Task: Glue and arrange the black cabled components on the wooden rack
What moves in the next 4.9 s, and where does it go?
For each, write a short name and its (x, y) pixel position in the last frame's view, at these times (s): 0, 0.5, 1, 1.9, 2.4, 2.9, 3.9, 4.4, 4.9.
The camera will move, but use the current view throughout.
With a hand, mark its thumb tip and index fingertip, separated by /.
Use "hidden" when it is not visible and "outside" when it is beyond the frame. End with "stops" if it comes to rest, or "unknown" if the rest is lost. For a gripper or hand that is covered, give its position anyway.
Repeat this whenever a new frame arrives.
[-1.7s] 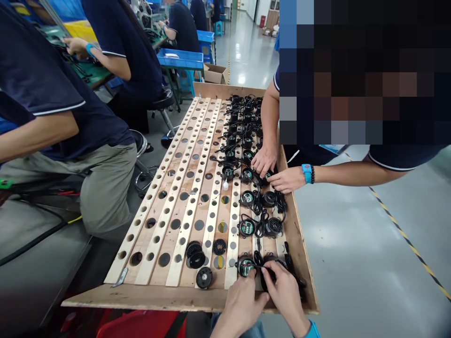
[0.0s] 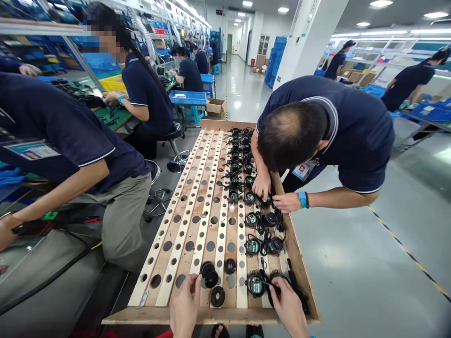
left hand: (197, 278)/(196, 282) (199, 279)/(196, 289) (199, 276)/(194, 293) (194, 280)/(194, 281) unknown

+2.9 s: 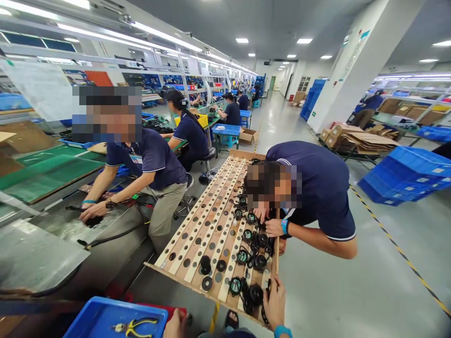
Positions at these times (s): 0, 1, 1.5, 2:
left hand: (184, 315)/(185, 324) (211, 268)/(205, 260) (202, 274)/(205, 262) (206, 268)/(206, 263)

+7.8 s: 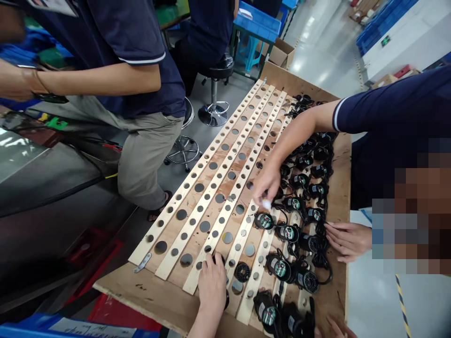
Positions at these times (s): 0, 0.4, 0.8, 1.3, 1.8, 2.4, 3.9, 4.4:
small white glue bottle: (266, 203) (266, 203) (266, 203) (236, 228) (283, 318) (269, 296) (263, 307) (265, 310)
left hand: (217, 267)/(217, 256) (221, 268)/(215, 254) (228, 237)/(226, 226) (242, 230)/(238, 223) (283, 327)/(284, 311) (275, 310)/(276, 299) (253, 311)/(262, 300) (260, 319)/(266, 308)

